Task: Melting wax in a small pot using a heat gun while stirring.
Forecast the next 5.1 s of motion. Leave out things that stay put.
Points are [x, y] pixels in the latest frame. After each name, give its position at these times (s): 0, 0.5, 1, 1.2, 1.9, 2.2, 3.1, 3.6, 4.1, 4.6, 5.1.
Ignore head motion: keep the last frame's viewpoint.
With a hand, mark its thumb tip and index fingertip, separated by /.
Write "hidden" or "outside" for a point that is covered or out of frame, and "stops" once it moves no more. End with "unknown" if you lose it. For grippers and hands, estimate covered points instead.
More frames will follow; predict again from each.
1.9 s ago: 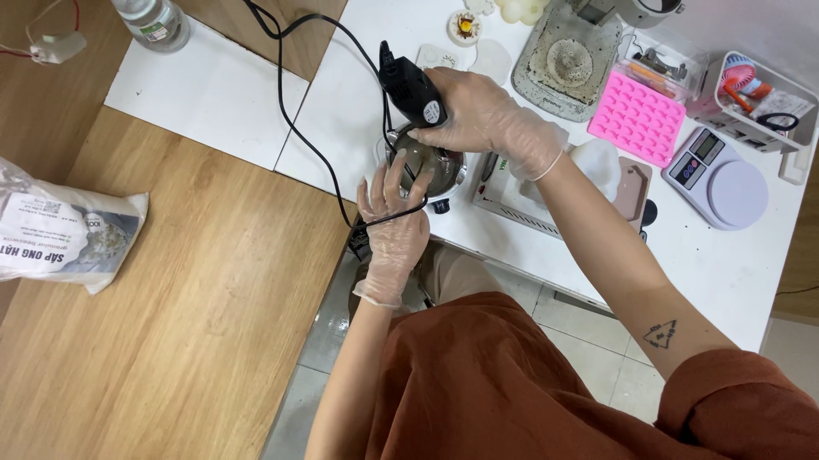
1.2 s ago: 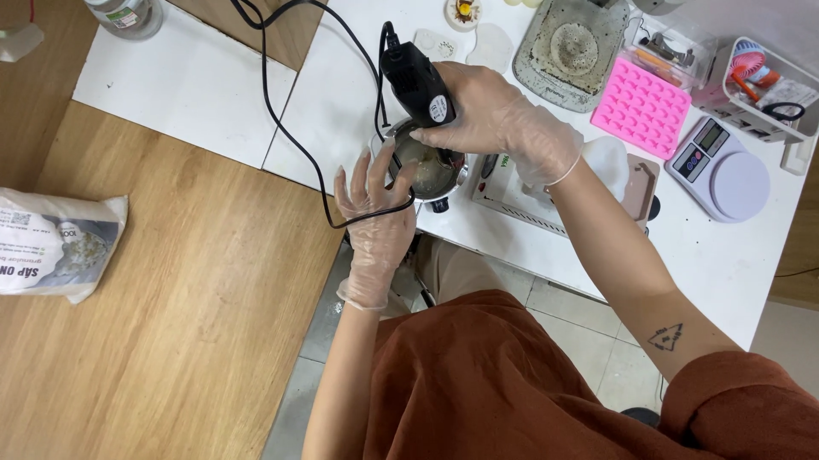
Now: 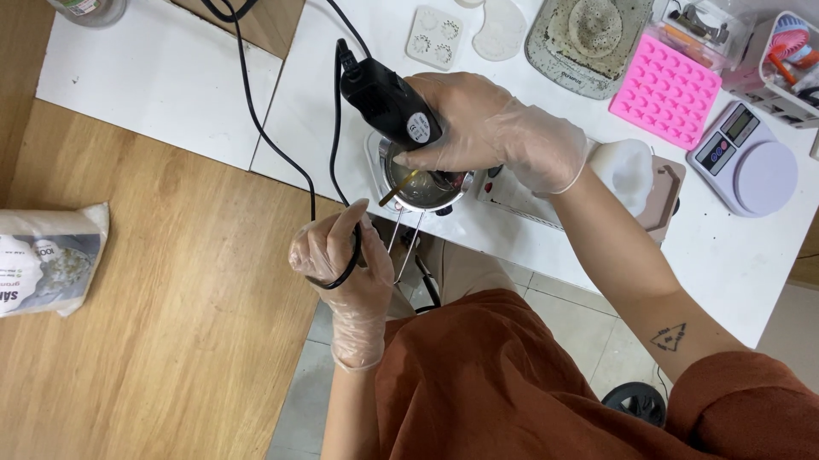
black heat gun with red nozzle: [402, 115] [400, 120] [400, 119] [401, 118] [448, 88] [445, 91] [471, 100] [517, 128] [522, 118] [521, 107] [484, 118]
thin gold stirring spoon: [401, 185] [401, 185] [401, 185] [401, 185] [415, 173] [410, 176] [410, 177] [410, 177] [411, 159] [425, 141] [434, 112]
left hand: [363, 220]/[360, 203] [365, 223]/[362, 205] [363, 223]/[360, 206] [362, 222]/[360, 205] [384, 194]/[388, 176] [385, 183]/[396, 167] [397, 199]/[375, 143] [384, 205]/[389, 135] [379, 171]/[374, 98] [415, 114]/[426, 38] [382, 137]/[370, 54]
right hand: [407, 159]/[410, 114] [409, 165]/[405, 115] [407, 166]/[409, 122] [406, 158]/[412, 114] [423, 123]/[445, 91] [418, 123]/[442, 98] [441, 128]/[461, 107] [472, 158]/[493, 143] [477, 148]/[501, 133] [477, 134]/[501, 119] [448, 144]/[467, 124]

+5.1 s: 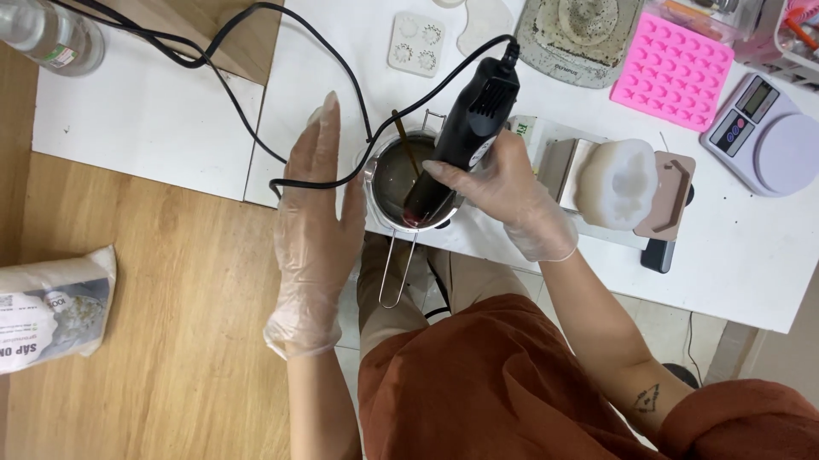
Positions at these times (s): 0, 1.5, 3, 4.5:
black heat gun with red nozzle: [465, 138] [469, 133] [472, 108] [216, 293]
left hand: [358, 174]/[331, 100] [371, 198]/[346, 118] [536, 135]/[487, 72] [264, 281]/[261, 251]
right hand: [430, 168]/[449, 145] [431, 153]/[446, 133] [447, 150]/[466, 110] [425, 227]/[427, 196]

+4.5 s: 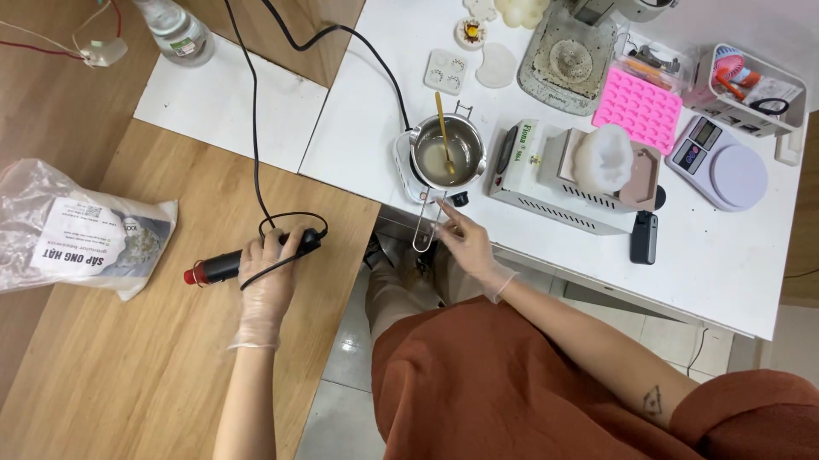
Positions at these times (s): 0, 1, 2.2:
black heat gun with red nozzle: [251, 259] [275, 239] [272, 254]
left hand: [294, 255]/[298, 224] [301, 272]/[324, 251] [274, 344]/[268, 329]
right hand: [437, 229]/[440, 202] [427, 226]/[422, 192] [461, 141]/[468, 135]

